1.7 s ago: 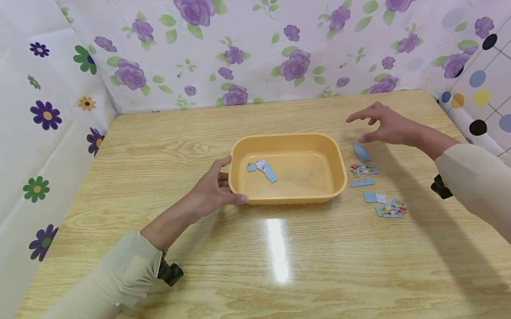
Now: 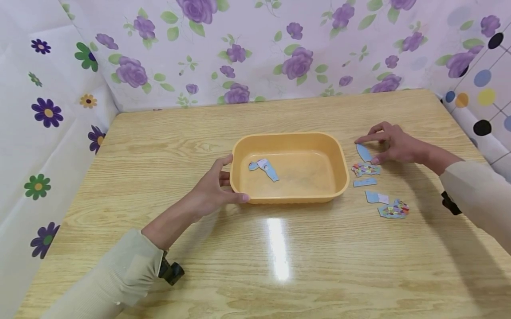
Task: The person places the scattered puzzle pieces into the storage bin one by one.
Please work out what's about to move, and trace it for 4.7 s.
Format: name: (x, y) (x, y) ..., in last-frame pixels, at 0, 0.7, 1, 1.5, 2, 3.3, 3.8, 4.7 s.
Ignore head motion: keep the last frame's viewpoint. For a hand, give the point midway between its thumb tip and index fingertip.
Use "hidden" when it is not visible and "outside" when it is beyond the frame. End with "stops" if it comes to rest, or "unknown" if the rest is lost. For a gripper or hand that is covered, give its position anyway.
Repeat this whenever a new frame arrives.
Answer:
tapered light blue puzzle piece: (364, 153) (366, 152) (367, 150) (369, 146) (365, 139) (307, 143) (289, 160) (291, 171)
right hand: (358, 153) (361, 152) (362, 151) (363, 146) (359, 137) (304, 143) (284, 159) (280, 157)

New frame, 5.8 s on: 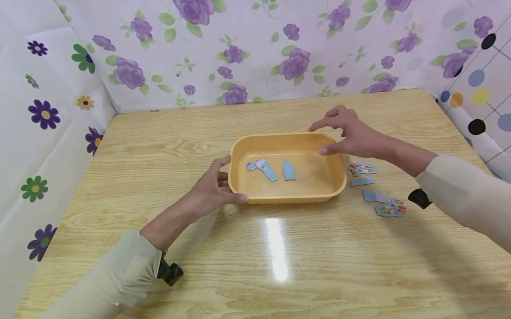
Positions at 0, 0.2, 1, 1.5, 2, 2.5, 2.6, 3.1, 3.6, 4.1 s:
right hand: (310, 142) (316, 142) (337, 140) (349, 146) (356, 156) (359, 164) (360, 165) (363, 168) (362, 167) (364, 161)

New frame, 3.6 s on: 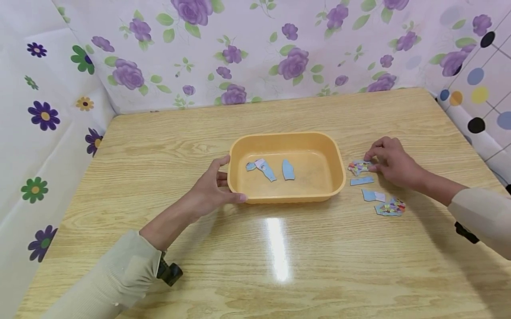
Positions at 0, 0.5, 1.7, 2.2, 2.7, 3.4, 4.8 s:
multicolored patterned puzzle piece: (361, 167) (361, 161) (349, 139) (323, 145) (308, 156) (304, 168) (305, 167)
right hand: (361, 166) (363, 161) (352, 139) (326, 145) (310, 154) (305, 154) (338, 144)

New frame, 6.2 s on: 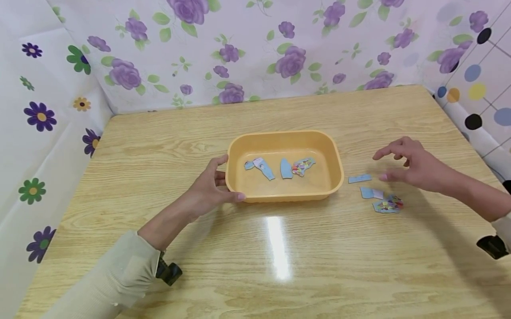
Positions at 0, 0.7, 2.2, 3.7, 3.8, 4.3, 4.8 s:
narrow blue strip puzzle piece: (359, 178) (359, 178) (360, 180) (354, 147) (349, 147) (313, 146) (288, 156)
right hand: (370, 168) (366, 174) (359, 179) (356, 144) (351, 144) (317, 144) (291, 152)

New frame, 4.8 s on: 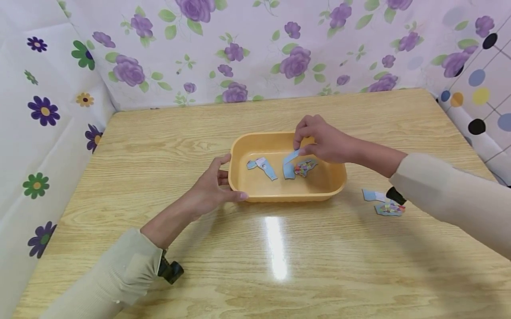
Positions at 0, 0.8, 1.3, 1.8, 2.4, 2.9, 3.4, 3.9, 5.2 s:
narrow blue strip puzzle piece: (292, 157) (262, 168) (251, 176) (257, 188) stops
right hand: (294, 153) (263, 164) (251, 172) (251, 172) (267, 165) (283, 158) (300, 153) (316, 147) (354, 163)

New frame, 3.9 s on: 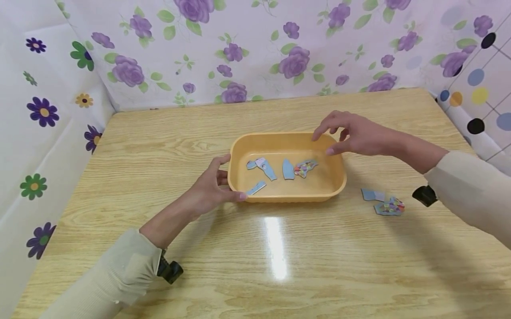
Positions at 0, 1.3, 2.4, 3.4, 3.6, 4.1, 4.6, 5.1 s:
blue and pale pink puzzle piece: (373, 195) (373, 195) (373, 195) (374, 194) (372, 191) (369, 186) (369, 173) (365, 165)
right hand: (315, 147) (354, 163) (366, 185) (364, 192) (364, 189) (362, 184) (362, 172) (360, 163)

